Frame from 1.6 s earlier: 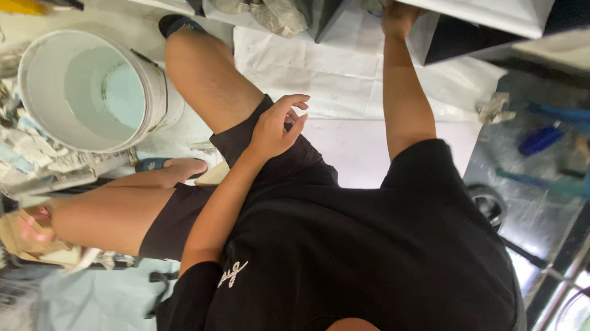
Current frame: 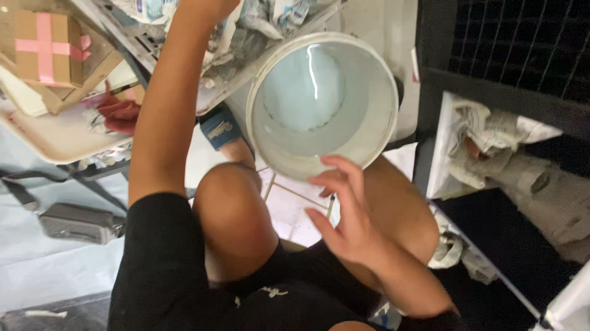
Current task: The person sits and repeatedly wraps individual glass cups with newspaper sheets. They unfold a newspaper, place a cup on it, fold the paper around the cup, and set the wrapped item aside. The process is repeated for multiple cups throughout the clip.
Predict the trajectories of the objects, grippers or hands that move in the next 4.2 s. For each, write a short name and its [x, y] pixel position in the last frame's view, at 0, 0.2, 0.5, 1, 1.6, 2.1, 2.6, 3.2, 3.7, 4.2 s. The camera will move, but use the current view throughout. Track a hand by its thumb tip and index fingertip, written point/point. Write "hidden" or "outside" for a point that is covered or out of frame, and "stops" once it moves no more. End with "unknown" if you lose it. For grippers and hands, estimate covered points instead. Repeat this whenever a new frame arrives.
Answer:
crumpled newspaper sheet: [230, 32] [230, 32] [230, 32] [208, 33] outside outside outside outside outside outside
right hand: [310, 207]/[317, 178] [305, 212]/[308, 180] [301, 207]/[303, 176] [306, 216]/[306, 187] [339, 241]/[348, 208] [418, 287]/[424, 270] outside/[479, 318] [404, 309]/[429, 304] [455, 327]/[469, 324] [440, 303]/[450, 301]

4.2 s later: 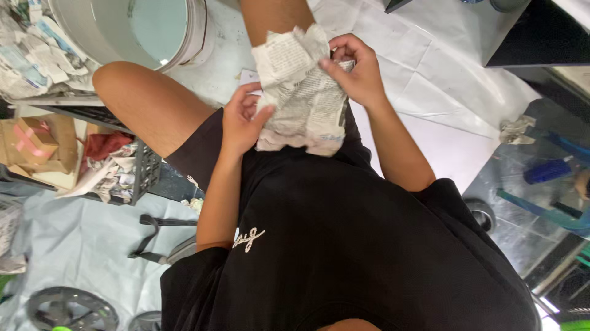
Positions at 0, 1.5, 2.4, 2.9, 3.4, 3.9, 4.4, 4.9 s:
crumpled newspaper sheet: [301, 92] [314, 75] [295, 85] [308, 100] [310, 96] [281, 92] [281, 81] [290, 88]
small pale round cup: [506, 5] hidden [302, 77] [308, 93] [309, 86] hidden hidden hidden
left hand: [273, 108]/[265, 87] [324, 135]/[333, 98] [272, 102]/[257, 74] [291, 106]/[292, 98] [299, 121]/[303, 100] [285, 118]/[291, 103] [265, 116]/[274, 103] [293, 86]/[289, 81]

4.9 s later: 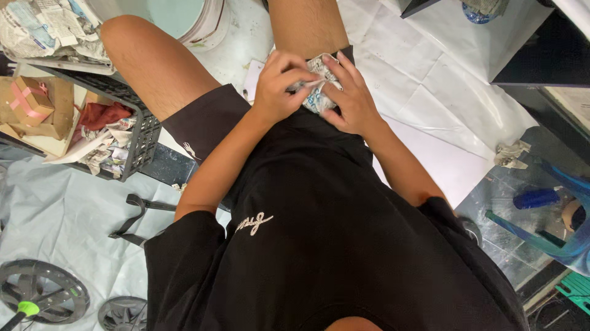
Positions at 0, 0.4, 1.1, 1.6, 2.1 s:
crumpled newspaper sheet: [318, 84] [313, 82] [394, 44] hidden hidden
left hand: [318, 83]/[314, 78] [311, 77]/[311, 57] [319, 84]/[316, 45] [333, 99]/[340, 76] [292, 108]/[291, 90]
right hand: [322, 109]/[323, 86] [318, 112]/[315, 88] [406, 68]/[409, 58] [483, 20]/[502, 5] [457, 49]/[470, 44]

